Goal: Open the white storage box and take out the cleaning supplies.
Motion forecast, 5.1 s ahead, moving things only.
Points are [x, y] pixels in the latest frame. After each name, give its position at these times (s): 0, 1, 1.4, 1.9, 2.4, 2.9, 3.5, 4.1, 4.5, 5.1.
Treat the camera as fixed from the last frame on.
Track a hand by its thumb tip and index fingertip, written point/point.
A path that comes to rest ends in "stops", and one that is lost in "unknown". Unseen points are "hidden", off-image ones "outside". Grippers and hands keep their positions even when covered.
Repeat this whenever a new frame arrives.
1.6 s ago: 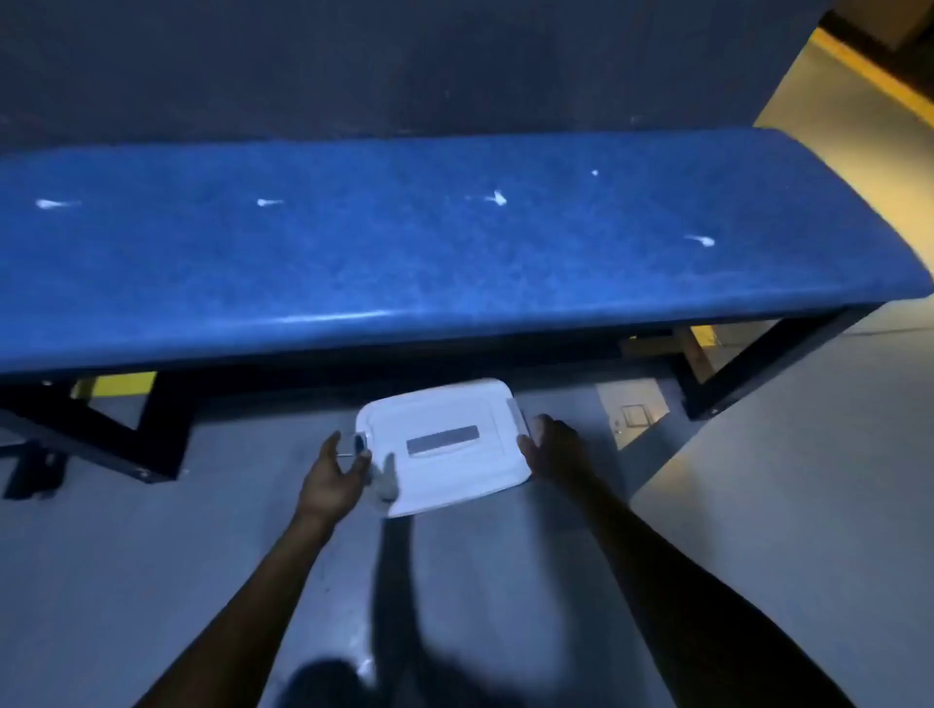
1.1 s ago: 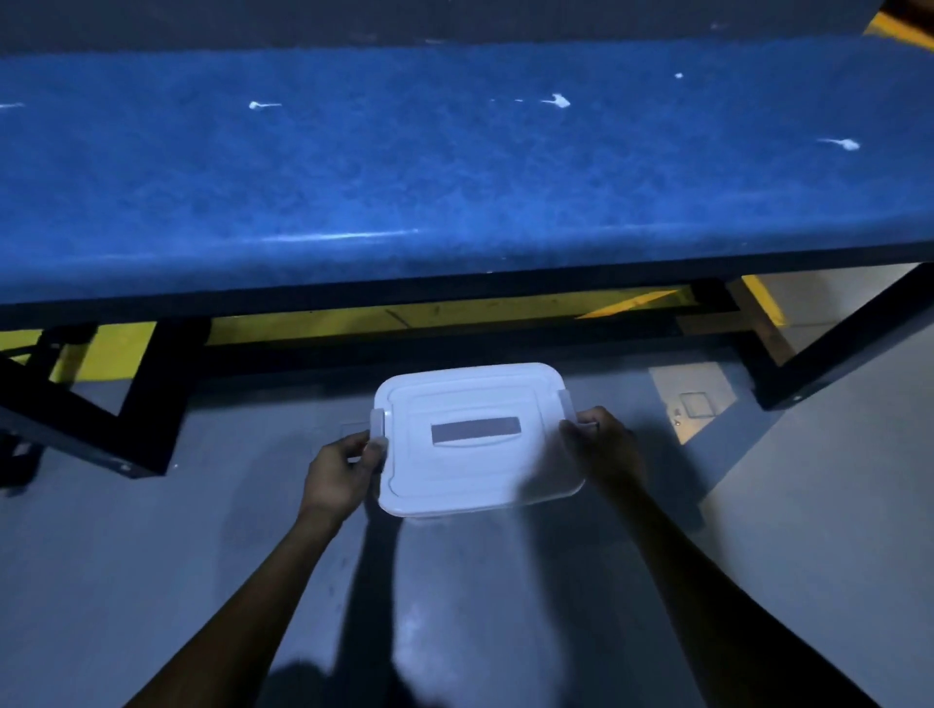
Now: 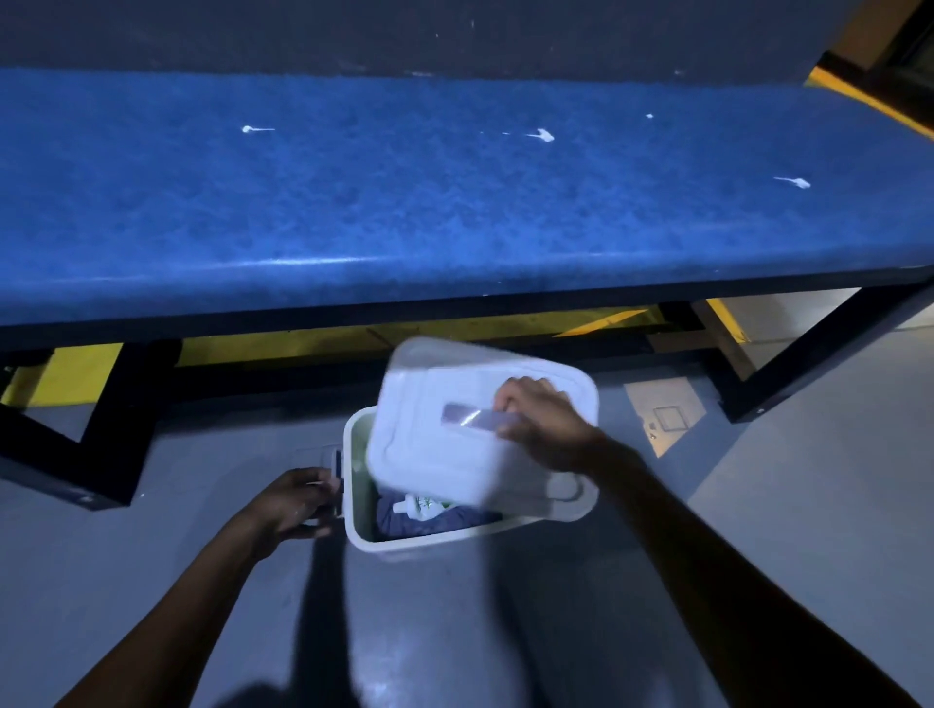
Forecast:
white lid with grey handle: [482, 426] [625, 500] stops
green spray bottle: hidden [421, 458] [421, 458] [328, 441] [231, 521] stops
white and green tube: [425, 508] [425, 508] [425, 508] [425, 508] [431, 503] [420, 493] [224, 481] [296, 531] [195, 532] [195, 532]
blue-purple cloth: [423, 520] [423, 520] [423, 520] [423, 520] [423, 520] [423, 520] [423, 520] [398, 497] [393, 500] [215, 540]
left hand: [338, 489]/[342, 495] [320, 441]/[333, 438] [316, 453]/[323, 439] [332, 501]/[326, 417] [251, 557]/[230, 502] [161, 534]/[153, 480] [287, 459]/[289, 445] [323, 501]/[319, 490] [283, 492]/[302, 496] [248, 555]/[232, 450]
right hand: [499, 428]/[500, 416] [453, 460]/[444, 443] [467, 466]/[462, 440] [350, 438]/[332, 400] [455, 520]/[451, 486] [454, 490]/[456, 481] [301, 449]/[306, 454] [410, 506]/[418, 486] [404, 501]/[412, 488] [243, 510]/[251, 470]

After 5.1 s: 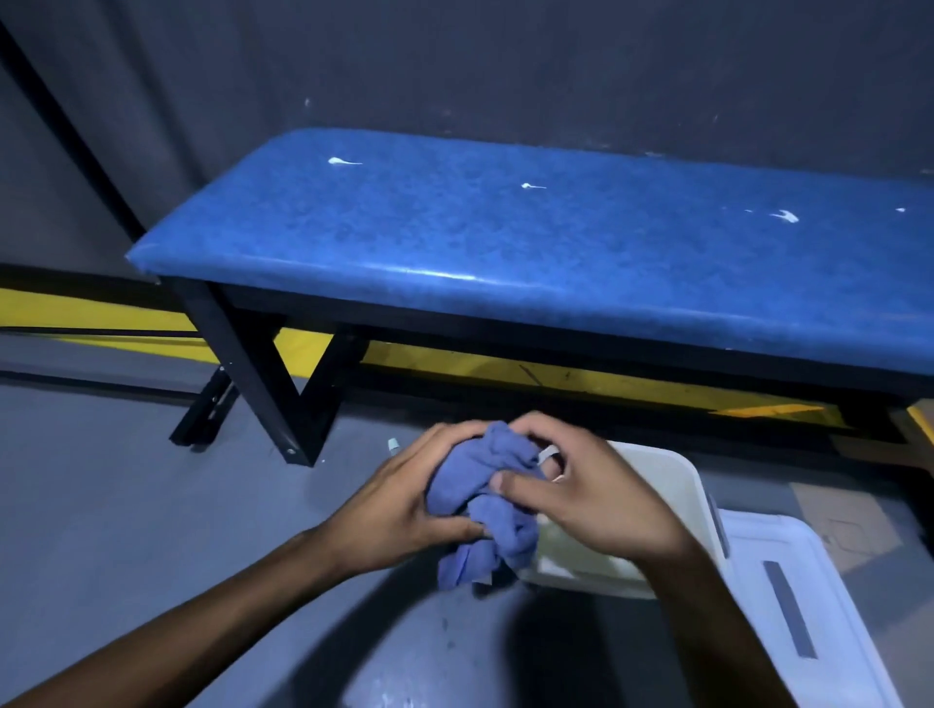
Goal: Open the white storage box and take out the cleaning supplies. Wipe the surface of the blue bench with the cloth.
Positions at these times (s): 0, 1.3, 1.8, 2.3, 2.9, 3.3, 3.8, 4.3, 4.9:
blue-purple cloth: [485, 499] [482, 502] [333, 124] [333, 141] [298, 159] [495, 167] [316, 117] [276, 110] [353, 111]
left hand: [483, 524]/[487, 432] [330, 191]/[291, 168] [309, 192]/[282, 159] stops
right hand: [496, 483]/[499, 452] [825, 343]/[818, 291] [356, 145]/[343, 121] [340, 157]/[344, 136] [331, 179]/[316, 157] [516, 189]/[503, 171] [339, 155]/[334, 133] [290, 135]/[297, 134] [361, 137]/[358, 139]

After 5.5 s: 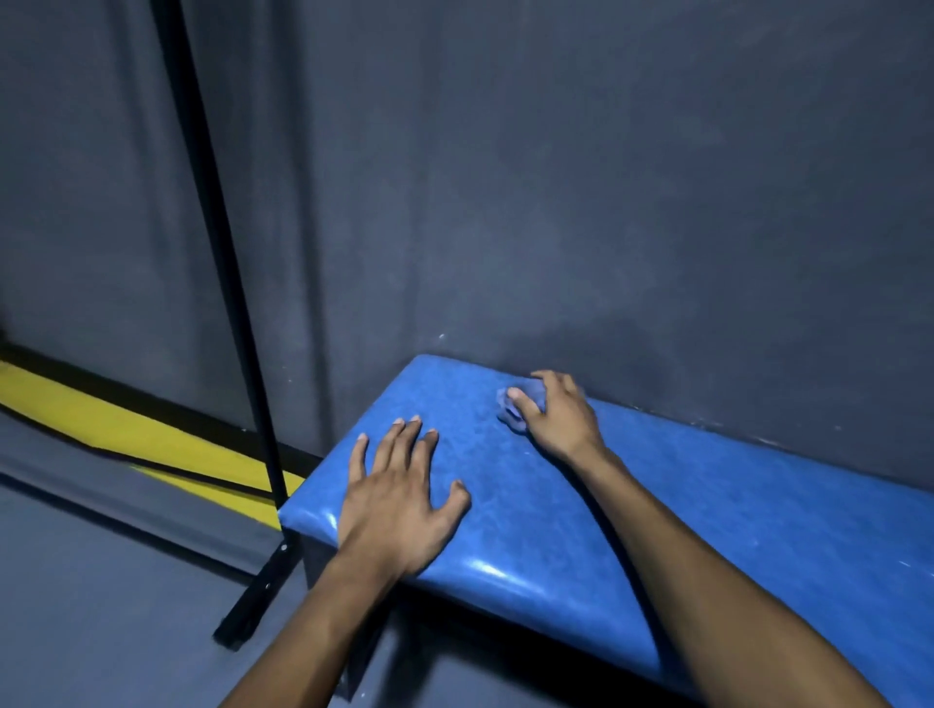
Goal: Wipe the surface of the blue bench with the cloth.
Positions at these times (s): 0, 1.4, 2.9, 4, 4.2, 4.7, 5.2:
blue-purple cloth: [522, 403] outside outside outside outside outside outside
left hand: [458, 477]/[430, 424] [767, 565]/[720, 497] [846, 588]/[796, 512] [842, 586]/[794, 512] [847, 589]/[798, 516] [893, 622]/[870, 559] [919, 661]/[928, 608]
right hand: [509, 392]/[529, 381] outside outside outside outside outside outside

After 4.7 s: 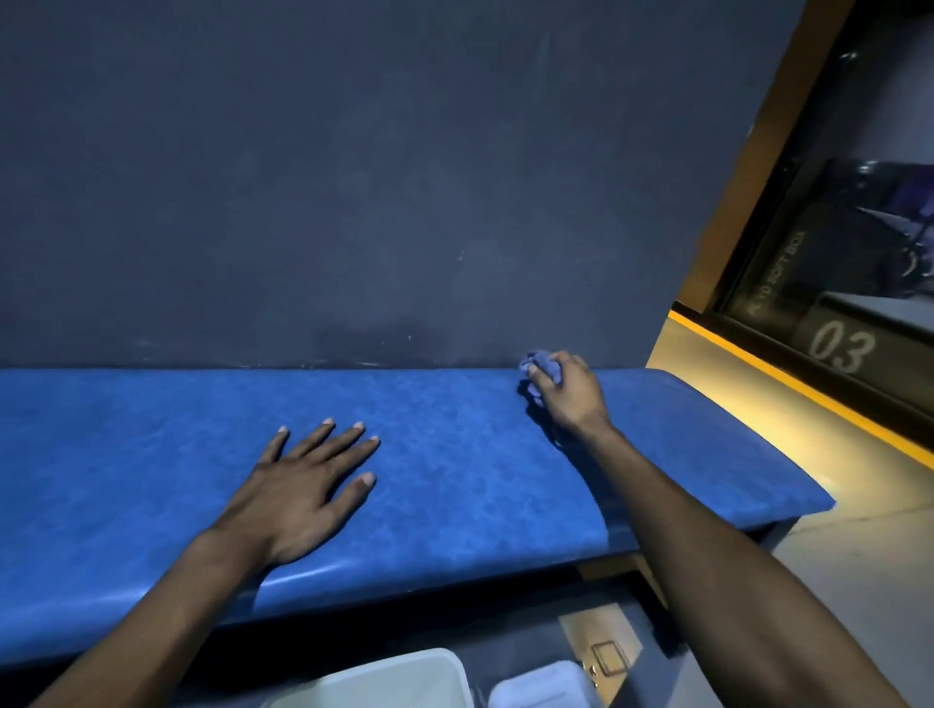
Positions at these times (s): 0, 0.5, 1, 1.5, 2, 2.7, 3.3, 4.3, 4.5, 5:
blue-purple cloth: [541, 374] [532, 455] [494, 450] [544, 429] [645, 418] [536, 423] [564, 407] [586, 458] [570, 402] [494, 410]
left hand: [368, 477]/[378, 434] [377, 499]/[399, 455] [376, 499]/[398, 454] [378, 498]/[400, 455] [379, 497]/[399, 453] [378, 499]/[398, 454] [377, 496]/[395, 450] [377, 497]/[395, 452] [377, 496]/[392, 449] [372, 492]/[380, 451]
right hand: [526, 375]/[536, 396] [519, 465]/[521, 457] [498, 462]/[502, 452] [527, 434]/[538, 434] [608, 414]/[622, 421] [517, 425]/[531, 429] [547, 407]/[557, 412] [571, 475]/[572, 466] [551, 400]/[566, 409] [464, 407]/[473, 410]

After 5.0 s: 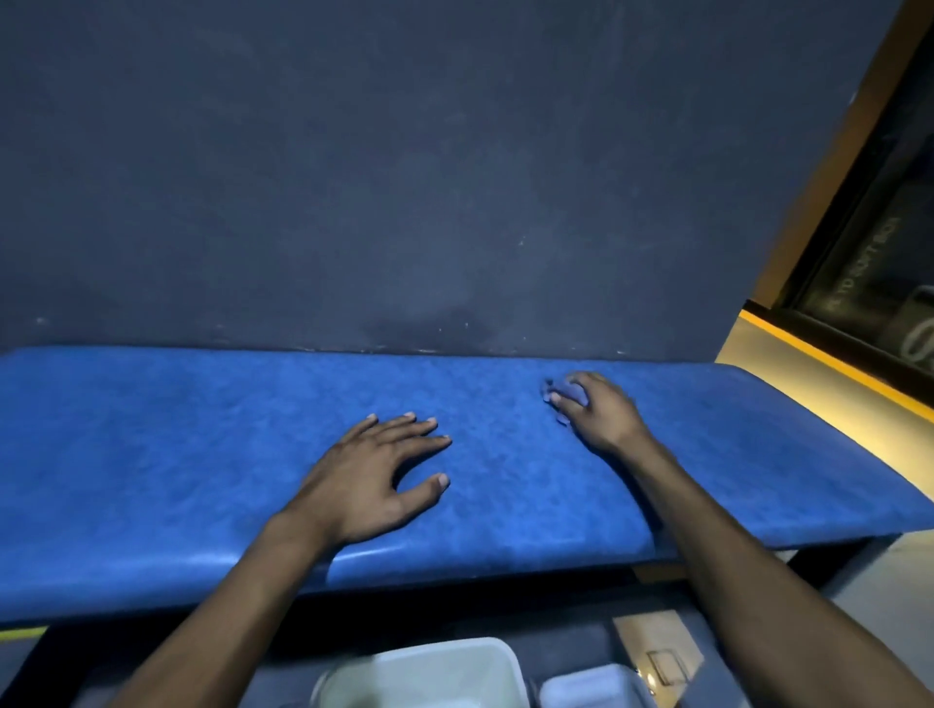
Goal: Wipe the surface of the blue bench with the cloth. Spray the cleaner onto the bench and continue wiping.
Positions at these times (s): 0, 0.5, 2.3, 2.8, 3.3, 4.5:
green spray bottle: hidden hidden outside outside outside [541, 490]
blue-purple cloth: [565, 397] [546, 409] outside outside hidden hidden
left hand: [440, 474]/[446, 434] [347, 422]/[335, 397] outside outside [131, 465]/[178, 431] [296, 483]/[299, 431]
right hand: [529, 395]/[537, 398] [536, 406]/[549, 411] outside outside outside [441, 403]/[476, 440]

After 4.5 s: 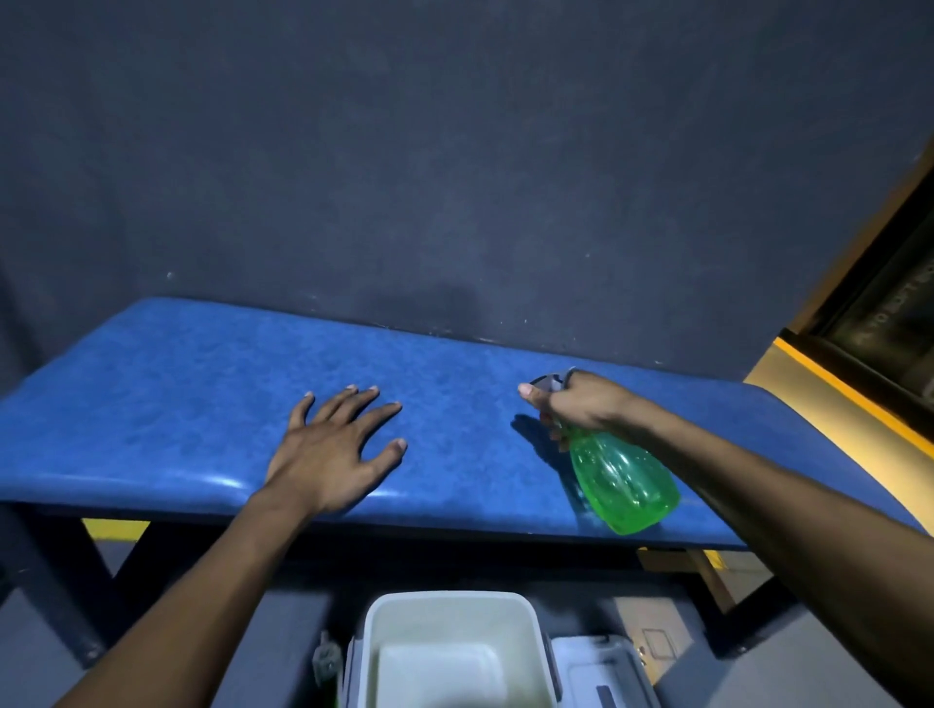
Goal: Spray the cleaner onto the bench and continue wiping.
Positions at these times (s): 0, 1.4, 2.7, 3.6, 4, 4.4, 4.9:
green spray bottle: [613, 467] [690, 482] [402, 406] [824, 504] [731, 495] [712, 494] [718, 499]
left hand: [399, 438]/[394, 397] [401, 438]/[394, 398] [304, 424]/[278, 386] [294, 430]/[274, 389] [287, 428]/[271, 386] [295, 427]/[275, 385] [297, 426]/[276, 384]
right hand: [519, 389]/[546, 423] [598, 382]/[608, 435] [307, 297]/[325, 340] [733, 412]/[741, 445] [645, 395]/[658, 438] [633, 390]/[645, 435] [638, 390]/[643, 436]

